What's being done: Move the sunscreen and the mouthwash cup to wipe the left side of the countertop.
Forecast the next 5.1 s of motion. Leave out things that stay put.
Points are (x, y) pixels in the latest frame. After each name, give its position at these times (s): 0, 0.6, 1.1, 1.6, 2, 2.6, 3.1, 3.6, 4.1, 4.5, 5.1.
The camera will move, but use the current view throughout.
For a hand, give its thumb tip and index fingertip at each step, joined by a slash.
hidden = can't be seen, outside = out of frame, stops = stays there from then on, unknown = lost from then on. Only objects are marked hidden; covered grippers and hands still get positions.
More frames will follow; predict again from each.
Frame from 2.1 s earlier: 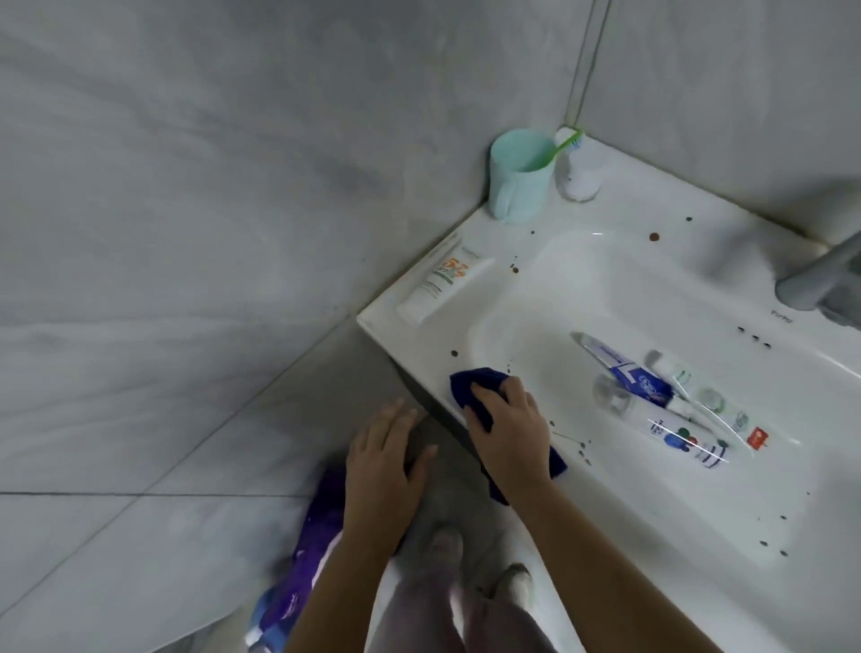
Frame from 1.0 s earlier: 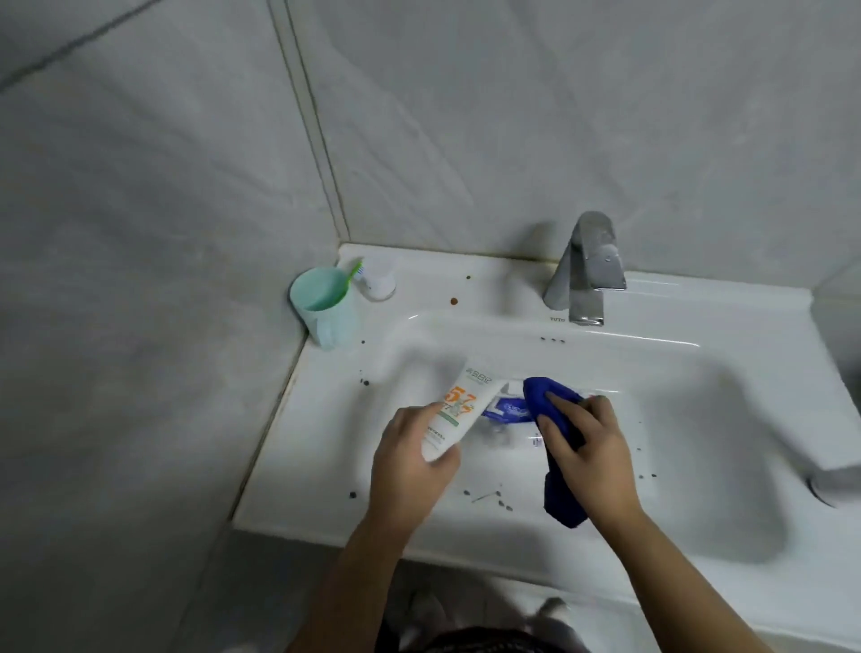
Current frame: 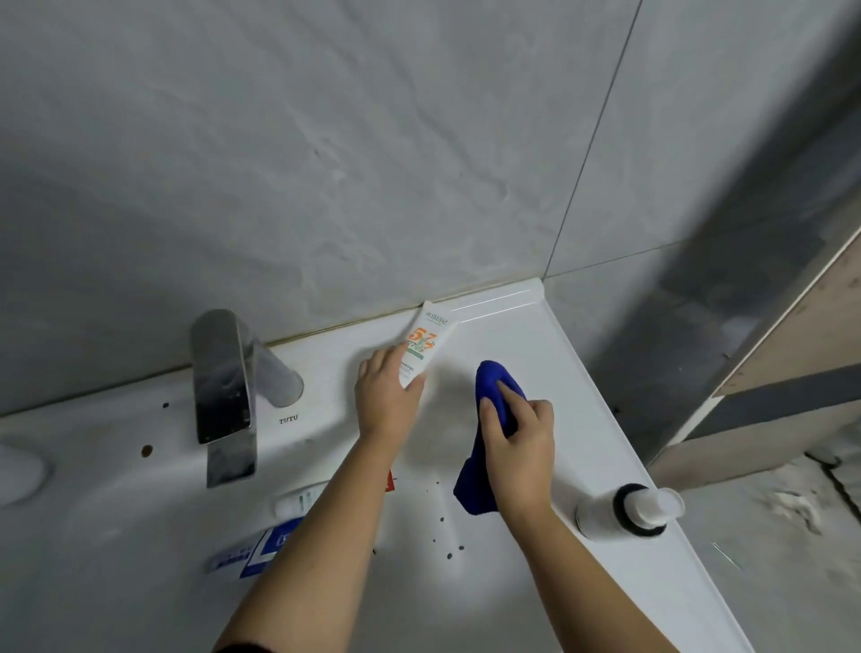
blue cleaning cloth: (491, 431) (469, 441) (294, 626) outside outside outside (500, 540) (518, 509) (481, 545) (258, 646) (129, 582)
mint green cup with toothbrush: outside outside outside outside outside (145, 542) (470, 359) (529, 329) stops
left hand: (417, 373)/(401, 343) (405, 387)/(381, 343) (135, 647)/(106, 619) outside outside outside (454, 416)/(442, 405) (513, 365)/(508, 359) (415, 488)/(413, 469) (74, 640)/(66, 620) outside
right hand: (489, 399)/(499, 379) (467, 408)/(474, 386) (271, 597)/(282, 554) (64, 634)/(82, 588) (108, 637)/(126, 590) (359, 615)/(372, 566) (497, 504)/(505, 475) (519, 472)/(524, 451) (472, 509)/(480, 479) (231, 610)/(241, 567) (101, 554)/(116, 516)

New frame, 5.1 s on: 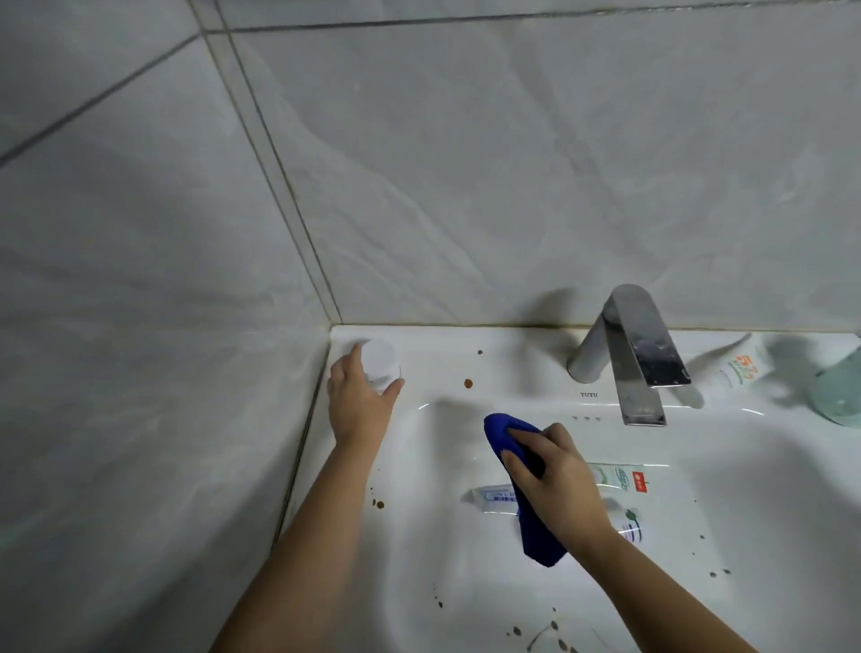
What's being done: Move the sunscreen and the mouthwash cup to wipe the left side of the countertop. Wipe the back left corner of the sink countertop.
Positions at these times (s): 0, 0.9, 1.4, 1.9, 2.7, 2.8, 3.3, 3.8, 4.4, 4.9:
blue cleaning cloth: (526, 478) (693, 587) outside outside outside outside outside outside outside outside
small white jar: (379, 364) (565, 502) (852, 516) outside outside outside outside hidden hidden hidden
left hand: (399, 377)/(359, 342) (597, 532)/(574, 458) outside outside (709, 628)/(703, 595) (646, 652)/(638, 618) outside outside outside outside
right hand: (509, 448)/(509, 424) (673, 544)/(673, 518) outside outside outside/(812, 648) outside/(761, 652) outside outside outside outside

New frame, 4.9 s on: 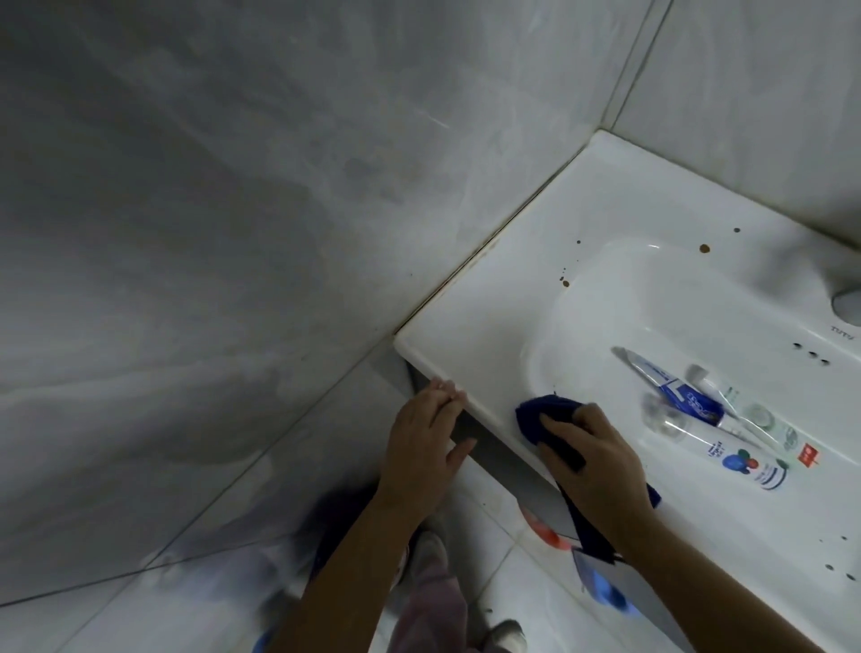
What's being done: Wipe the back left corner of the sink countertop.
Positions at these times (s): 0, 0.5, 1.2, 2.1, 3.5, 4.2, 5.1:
blue cleaning cloth: (565, 442) (429, 347) (476, 338) (436, 360) (444, 336) (444, 360) (573, 245)
left hand: (473, 435)/(462, 399) (411, 425)/(399, 398) (434, 404)/(424, 379) (405, 389)/(398, 379) (382, 428)/(379, 407) (395, 398)/(388, 384) (503, 305)/(491, 288)
right hand: (544, 457)/(545, 425) (417, 356)/(414, 337) (463, 344)/(459, 320) (419, 370)/(422, 357) (436, 328)/(444, 309) (435, 380)/(428, 357) (558, 246)/(564, 240)

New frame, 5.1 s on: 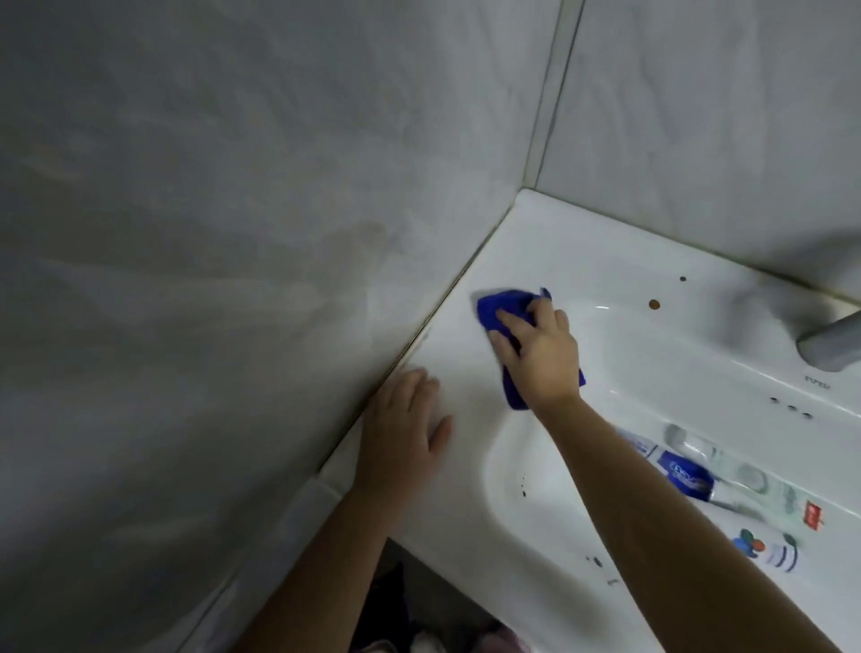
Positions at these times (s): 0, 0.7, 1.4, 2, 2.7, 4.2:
blue cleaning cloth: (514, 327) (525, 283) (416, 408) (485, 330) (527, 292) (542, 242)
left hand: (444, 414)/(430, 388) (449, 416)/(435, 385) (381, 512)/(372, 476) (386, 502)/(377, 462) (489, 347)/(472, 324) (497, 341)/(477, 323)
right hand: (497, 332)/(503, 319) (505, 275)/(506, 261) (415, 417)/(402, 399) (471, 333)/(473, 314) (522, 289)/(516, 275) (536, 237)/(542, 220)

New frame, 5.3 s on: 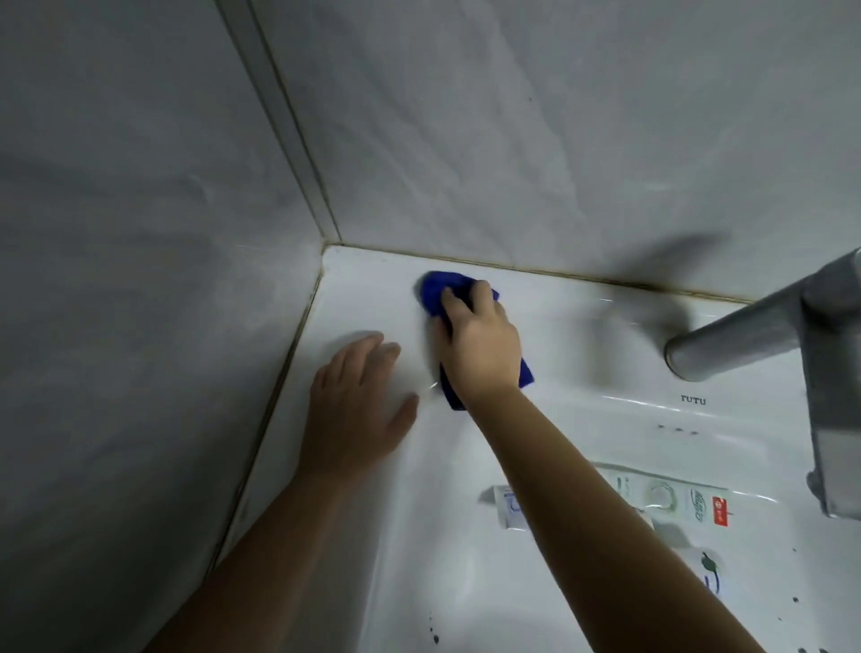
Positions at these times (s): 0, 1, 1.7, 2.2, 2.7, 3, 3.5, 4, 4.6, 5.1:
blue cleaning cloth: (457, 316) (628, 334) (499, 336) (510, 348) (501, 355) (394, 314) (433, 328) (444, 308) (332, 364) (277, 537)
left hand: (411, 394)/(390, 355) (412, 394)/(392, 354) (414, 394)/(393, 354) (363, 448)/(344, 407) (367, 451)/(348, 409) (366, 450)/(347, 406) (363, 450)/(346, 410) (368, 453)/(349, 411) (274, 629)/(255, 580) outside
right hand: (441, 322)/(447, 302) (642, 318)/(679, 292) (489, 336)/(497, 323) (493, 350)/(501, 325) (484, 355)/(489, 330) (375, 308)/(381, 273) (415, 328)/(420, 297) (425, 307)/(436, 269) (311, 361)/(318, 325) (246, 553)/(245, 500)

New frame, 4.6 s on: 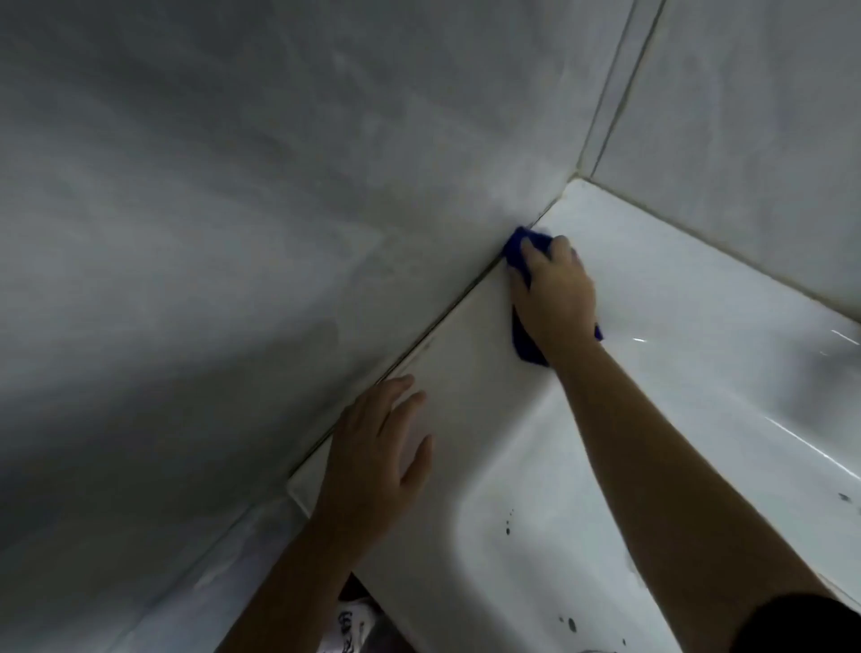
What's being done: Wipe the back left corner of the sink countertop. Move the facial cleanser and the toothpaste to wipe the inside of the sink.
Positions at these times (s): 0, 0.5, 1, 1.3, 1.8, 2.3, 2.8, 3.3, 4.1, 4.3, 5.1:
blue cleaning cloth: (533, 276) (443, 376) (332, 514) (486, 647) outside outside outside outside outside outside (684, 419)
white bottle with clear cap and colorful label: (701, 602) (701, 602) (701, 602) (701, 602) (701, 602) (701, 602) (701, 602) (730, 622) (731, 609) (703, 572) (512, 305)
left hand: (429, 428)/(423, 392) (311, 544)/(302, 494) (247, 648)/(251, 585) outside/(305, 618) outside outside outside (716, 638)/(719, 581) (722, 641)/(738, 585) (698, 619)/(715, 563) (542, 321)/(523, 256)
right hand: (521, 264)/(537, 239) (421, 372)/(432, 338) (312, 518)/(322, 472) outside/(482, 608) outside outside outside outside outside outside (674, 375)/(690, 328)

